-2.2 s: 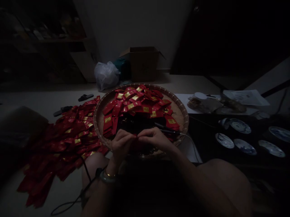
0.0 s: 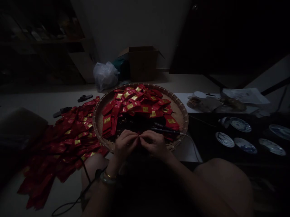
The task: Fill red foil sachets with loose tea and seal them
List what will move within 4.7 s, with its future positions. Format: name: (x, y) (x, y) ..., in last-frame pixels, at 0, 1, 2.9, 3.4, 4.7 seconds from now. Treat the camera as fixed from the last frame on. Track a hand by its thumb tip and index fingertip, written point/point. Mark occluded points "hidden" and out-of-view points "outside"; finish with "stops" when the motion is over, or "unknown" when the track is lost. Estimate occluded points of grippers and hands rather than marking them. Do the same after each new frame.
red foil sachet: hidden hidden hidden (141, 139) (135, 135)
left hand: (137, 138)/(140, 137) (136, 135)/(137, 136) (133, 134)/(136, 133) (138, 136)/(138, 131) (132, 132)/(133, 130)
right hand: (141, 137)/(138, 139) (139, 136)/(137, 135) (170, 118)/(171, 118) (147, 133)/(140, 129) (140, 134)/(139, 126)

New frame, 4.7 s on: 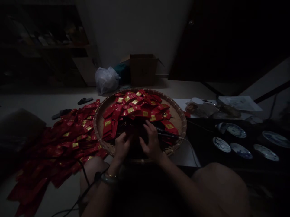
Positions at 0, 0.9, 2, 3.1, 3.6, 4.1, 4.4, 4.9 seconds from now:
left hand: (133, 135)/(133, 133) (134, 135)/(136, 137) (133, 136)/(136, 137) (137, 140)/(140, 130) (134, 142)/(137, 127) (130, 141)/(136, 127) (130, 139)/(131, 124) (131, 139)/(131, 127)
right hand: (140, 137)/(139, 128) (140, 132)/(138, 123) (136, 143)/(138, 144) (132, 129)/(129, 140) (132, 127)/(126, 142) (142, 134)/(140, 132) (134, 139)/(134, 137) (133, 138)/(133, 137)

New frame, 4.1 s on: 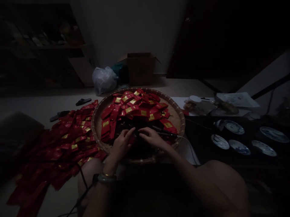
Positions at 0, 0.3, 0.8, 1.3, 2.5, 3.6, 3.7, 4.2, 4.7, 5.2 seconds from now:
red foil sachet: (134, 139) (132, 139) (133, 135) (132, 138) (127, 136) stops
left hand: (129, 141)/(134, 127) (129, 139)/(129, 124) (130, 140)/(130, 127) (131, 139)/(133, 132) (130, 139)/(126, 131) (130, 137)/(128, 130) (130, 136)/(128, 130) (131, 138)/(128, 131) (131, 137)/(128, 131) (130, 136)/(126, 130)
right hand: (140, 133)/(138, 132) (133, 139)/(133, 137) (132, 139)/(131, 137) (129, 132)/(128, 141) (134, 142)/(126, 129) (139, 127)/(138, 121) (135, 128)/(133, 122) (131, 130)/(129, 133) (131, 135)/(130, 134) (137, 131)/(134, 127)

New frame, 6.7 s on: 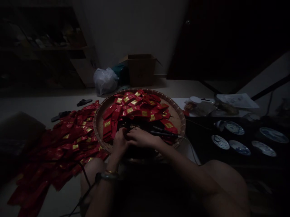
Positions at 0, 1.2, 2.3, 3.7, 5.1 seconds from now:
left hand: (130, 138)/(127, 130) (137, 142)/(134, 137) (137, 143)/(135, 135) (134, 144)/(132, 129) (131, 138)/(132, 142)
right hand: (128, 142)/(128, 141) (134, 140)/(133, 137) (136, 136)/(132, 138) (138, 132)/(134, 134) (138, 138)/(133, 133)

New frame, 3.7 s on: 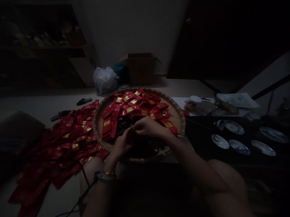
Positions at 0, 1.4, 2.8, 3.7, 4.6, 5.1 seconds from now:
left hand: (133, 143)/(132, 128) (130, 138)/(131, 141) (131, 134)/(129, 131) (131, 133)/(130, 134) (134, 141)/(133, 138) (134, 141)/(134, 136)
right hand: (137, 132)/(133, 133) (137, 137)/(133, 132) (132, 131)/(132, 133) (131, 130)/(133, 130) (136, 139)/(133, 139) (136, 139)/(133, 135)

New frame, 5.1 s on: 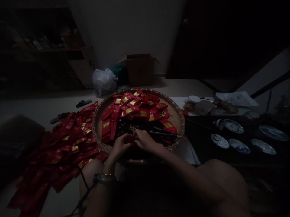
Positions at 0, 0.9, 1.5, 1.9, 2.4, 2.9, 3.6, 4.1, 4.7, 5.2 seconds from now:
red foil sachet: (130, 140) (130, 141) (130, 142) (130, 140) (131, 143) (131, 144) (131, 144) (131, 144) (132, 143) (136, 144)
black corded handheld heat sealer: (162, 133) (162, 133) (162, 133) (161, 132) (143, 134) (138, 136) (140, 136) (140, 136) (166, 140) (166, 140)
left hand: (134, 143)/(134, 138) (136, 140)/(135, 135) (136, 139)/(133, 134) (137, 140)/(135, 135) (139, 143)/(138, 138) (139, 145)/(139, 141) (139, 146)/(139, 142) (139, 144)/(137, 142) (132, 133)/(133, 135) (125, 131)/(131, 136)
right hand: (136, 140)/(133, 137) (134, 138)/(132, 127) (130, 130)/(130, 131) (160, 136)/(157, 126) (138, 140)/(135, 126) (135, 139)/(131, 134) (137, 140)/(133, 135) (137, 140)/(132, 135) (139, 136)/(138, 131) (137, 129)/(137, 129)

